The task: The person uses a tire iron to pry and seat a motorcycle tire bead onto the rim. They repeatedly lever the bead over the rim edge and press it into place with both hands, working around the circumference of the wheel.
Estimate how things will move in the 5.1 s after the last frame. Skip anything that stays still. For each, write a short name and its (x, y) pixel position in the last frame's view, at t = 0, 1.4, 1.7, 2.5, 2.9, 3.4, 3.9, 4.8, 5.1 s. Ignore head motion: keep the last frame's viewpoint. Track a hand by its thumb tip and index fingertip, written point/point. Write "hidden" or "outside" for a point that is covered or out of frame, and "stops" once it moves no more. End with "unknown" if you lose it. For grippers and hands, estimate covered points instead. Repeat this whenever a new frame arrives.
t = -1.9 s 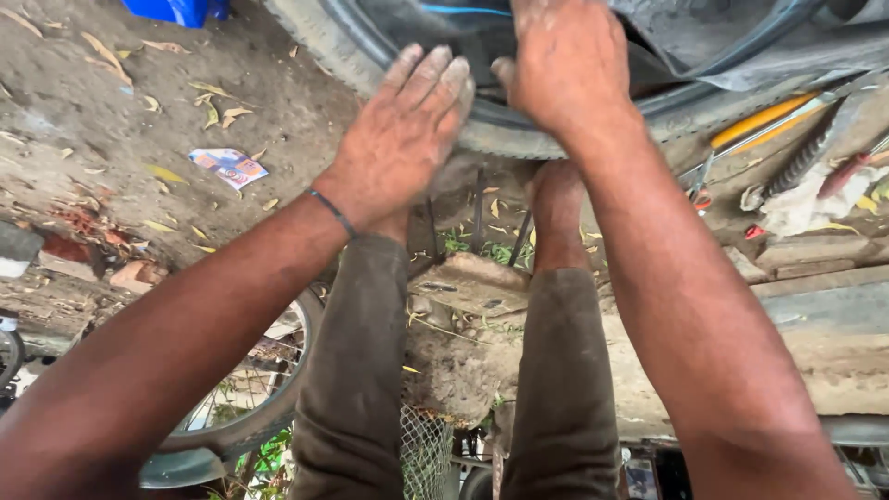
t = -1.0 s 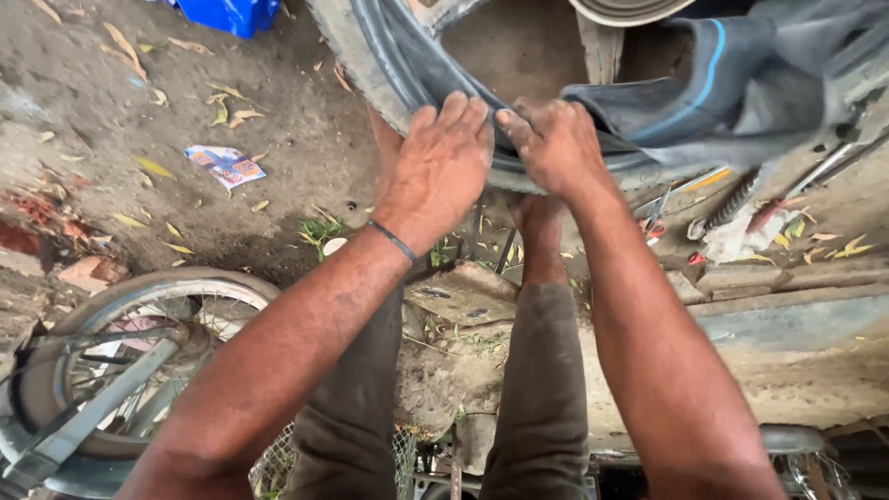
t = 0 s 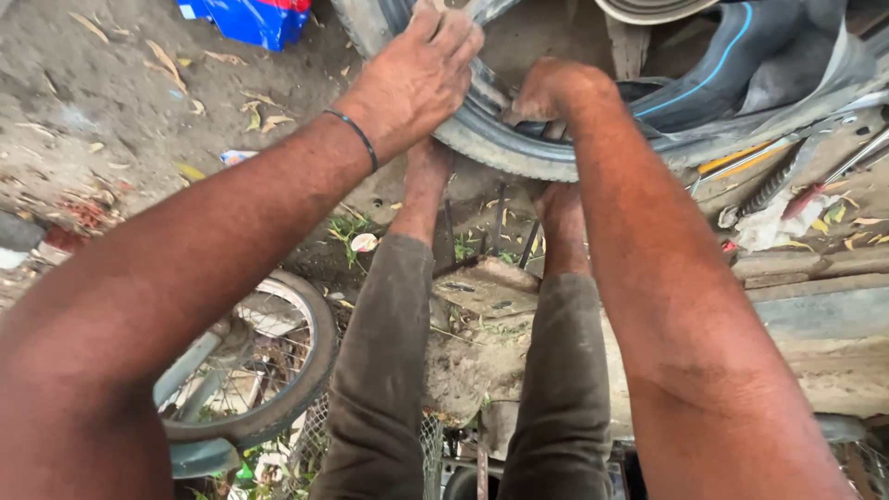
motorcycle wheel with tire: (618, 62) (604, 85) (569, 92) (582, 103) (588, 107) (602, 97) (610, 67) (619, 55) (620, 61)
black inner tube with blue stripe: (736, 69) (665, 101) (681, 106) (533, 94) (578, 88) (581, 91) (721, 50) (741, 65) (740, 67)
left hand: (439, 91)/(444, 70) (588, 86)/(553, 67) (653, 153)/(636, 126) (668, 98)/(654, 88) (546, 129)/(543, 58) (526, 157)/(531, 124) (511, 139)/(518, 109) (468, 138)/(494, 89) (462, 124)/(473, 99)
right hand: (506, 124)/(525, 117) (520, 113)/(529, 90) (781, 127)/(784, 118) (570, 155)/(588, 132) (583, 135)/(614, 72) (576, 138)/(598, 87) (561, 118)/(582, 113) (538, 143)/(548, 111) (520, 182)/(544, 122)

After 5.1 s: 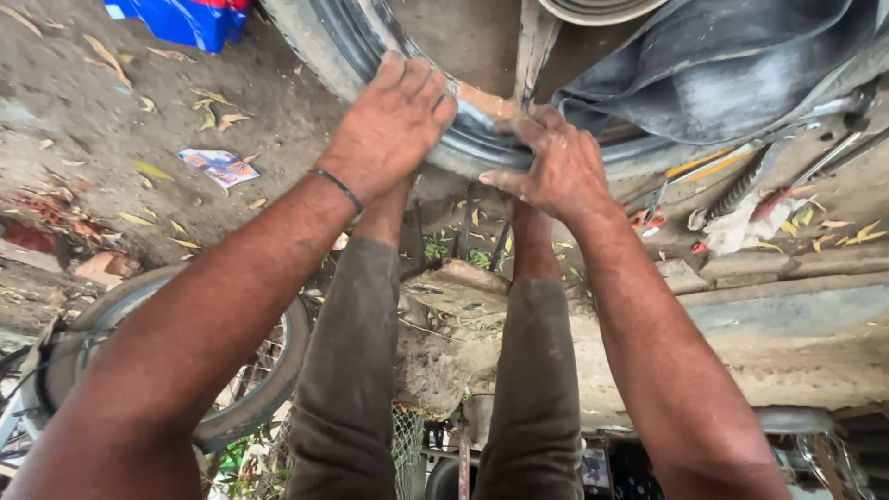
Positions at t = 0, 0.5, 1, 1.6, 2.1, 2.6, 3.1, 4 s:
motorcycle wheel with tire: (583, 62) (573, 66) (587, 47) (585, 55) (556, 86) (559, 90) (561, 95) (568, 85)
black inner tube with blue stripe: (702, 72) (697, 76) (701, 65) (694, 66) (608, 87) (601, 89) (593, 91) (641, 80)
left hand: (424, 125)/(436, 99) (442, 127)/(453, 99) (461, 136)/(465, 113) (478, 138)/(475, 117) (390, 76)/(377, 68) unknown
right hand: (485, 185)/(510, 123) (483, 180)/(502, 118) (488, 186)/(501, 128) (500, 159)/(496, 121) (385, 124)/(416, 72) (543, 171)/(586, 137) (584, 135)/(587, 98) (518, 122)/(539, 99)

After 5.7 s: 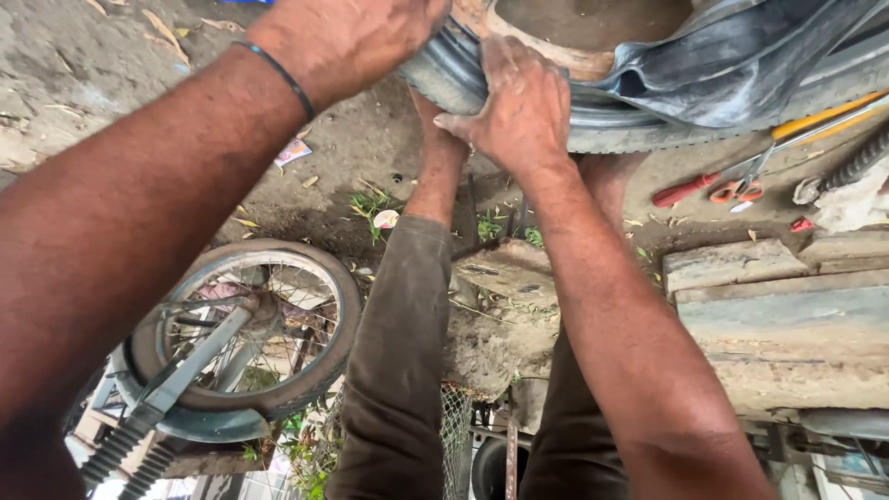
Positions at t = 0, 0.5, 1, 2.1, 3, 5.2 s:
motorcycle wheel with tire: (611, 56) (618, 40) (624, 44) (636, 46) (637, 36) (655, 43)
black inner tube with blue stripe: (722, 62) (717, 61) (732, 61) (574, 52) (722, 37) (716, 71)
right hand: (444, 126)/(491, 46) (444, 118)/(503, 28) (436, 120)/(484, 47) (532, 121)/(596, 7) (567, 55)/(609, 38) (456, 125)/(501, 51)

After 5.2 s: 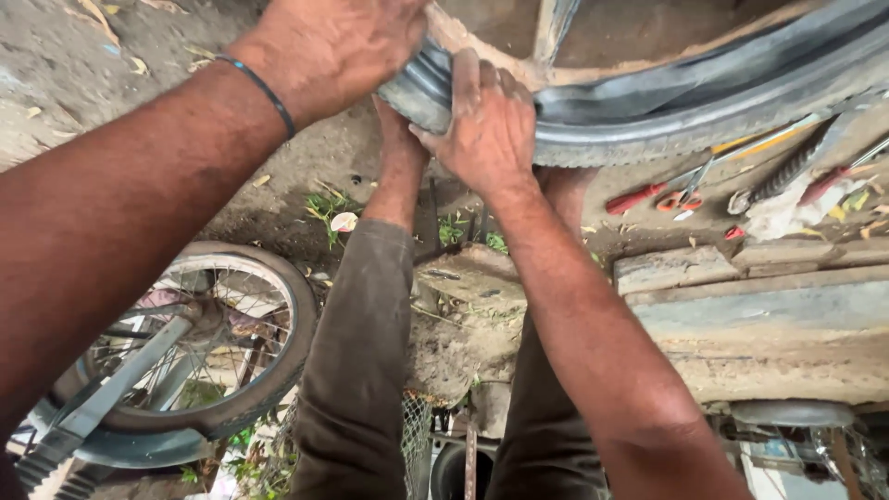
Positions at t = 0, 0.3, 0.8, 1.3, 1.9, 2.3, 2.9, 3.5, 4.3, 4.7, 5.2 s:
motorcycle wheel with tire: (611, 56) (607, 49) (604, 44) (604, 38) (575, 35) (592, 27) (601, 33) (580, 43) (578, 42) (571, 47) (580, 38)
black inner tube with blue stripe: (667, 86) (664, 84) (671, 86) (625, 95) hidden hidden hidden hidden hidden hidden hidden
left hand: (379, 38)/(390, 19) (377, 45)/(410, 29) (432, 80)/(446, 44) (359, 25)/outside (491, 116)/(514, 70) (488, 114)/(496, 90) (503, 126)/(538, 84) (519, 141)/(537, 103) (419, 89)/(426, 56) (464, 150)/(495, 83) (475, 134)/(484, 107)
right hand: (418, 127)/(464, 54) (413, 130)/(474, 48) (419, 128)/(464, 67) (357, 62)/(390, 8) (506, 168)/(542, 72) (511, 170)/(534, 109) (623, 48)/(640, 29) (555, 166)/(570, 108) (497, 80)/(527, 54) (501, 155)/(532, 89) (504, 157)/(517, 107)

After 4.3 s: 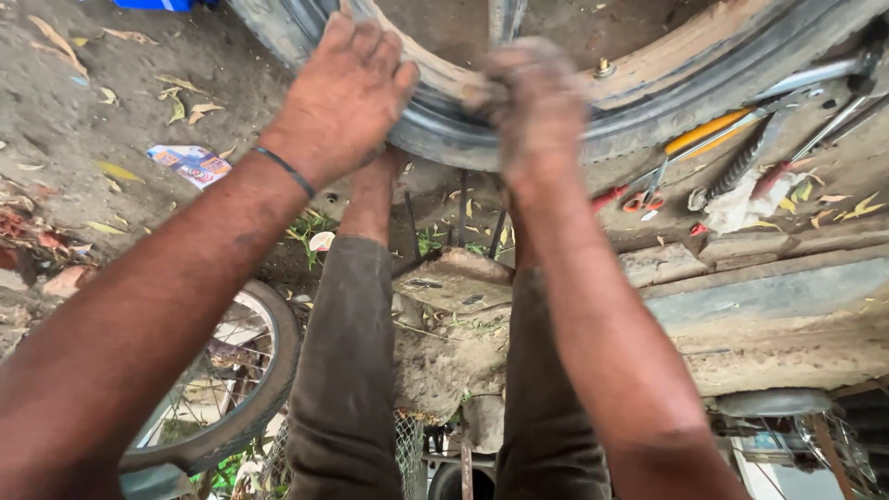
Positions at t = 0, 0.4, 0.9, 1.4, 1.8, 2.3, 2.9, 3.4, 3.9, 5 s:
motorcycle wheel with tire: (535, 56) (529, 61) (536, 53) (542, 51) outside (557, 64) (555, 62) (553, 62) (562, 82) (573, 76)
left hand: (389, 105)/(394, 74) (436, 161)/(461, 97) (446, 147)/(453, 121) (447, 149)/(448, 131) (476, 132)/(479, 118) (538, 163)/(540, 78) (414, 108)/(415, 91) (477, 129)/(487, 107) (474, 157)/(506, 77) (521, 142)/(536, 114)
right hand: (462, 93)/(489, 69) (472, 166)/(496, 101) (476, 167)/(484, 120) (505, 150)/(510, 139) (519, 175)/(552, 141) (708, 22)/(727, 16) (424, 164)/(453, 121) (482, 184)/(525, 128) (494, 174)/(542, 109) (532, 180)/(560, 111)

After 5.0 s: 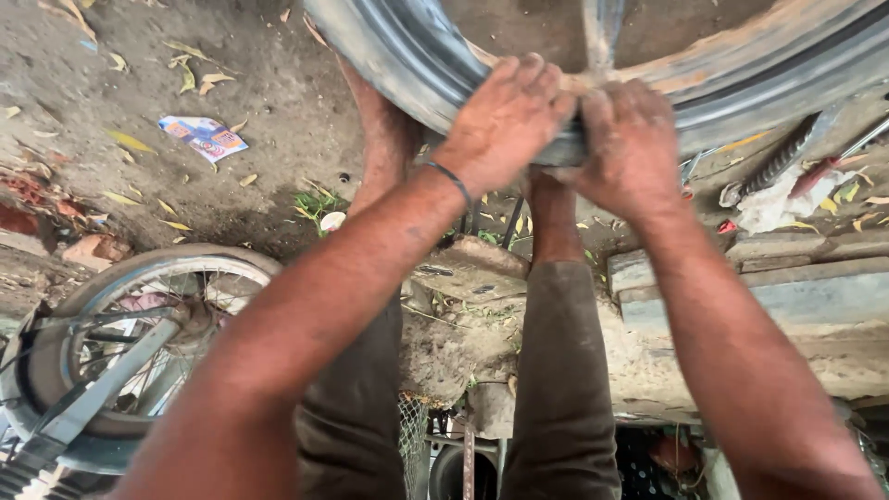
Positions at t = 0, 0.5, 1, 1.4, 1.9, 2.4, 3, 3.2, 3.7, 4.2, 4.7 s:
motorcycle wheel with tire: (604, 56) (598, 38) (618, 0) (609, 4) (617, 23) (597, 24) outside outside outside outside (518, 14)
left hand: (542, 126)/(561, 97) (465, 109)/(495, 63) (472, 100)/(505, 69) (477, 107)/(493, 71) (572, 125)/(587, 101) (466, 90)/(486, 55) (480, 91)/(485, 71) (485, 92)/(493, 73) (478, 90)/(492, 69) (474, 81)/(491, 69) (450, 101)/(486, 63)
right hand: (553, 167)/(587, 95) (483, 152)/(541, 82) (489, 153)/(534, 82) (489, 151)/(518, 90) (598, 167)/(630, 94) (478, 143)/(521, 76) (478, 145)/(517, 70) (491, 146)/(521, 82) (490, 138)/(515, 70) (478, 136)/(504, 70) (626, 165)/(631, 178)

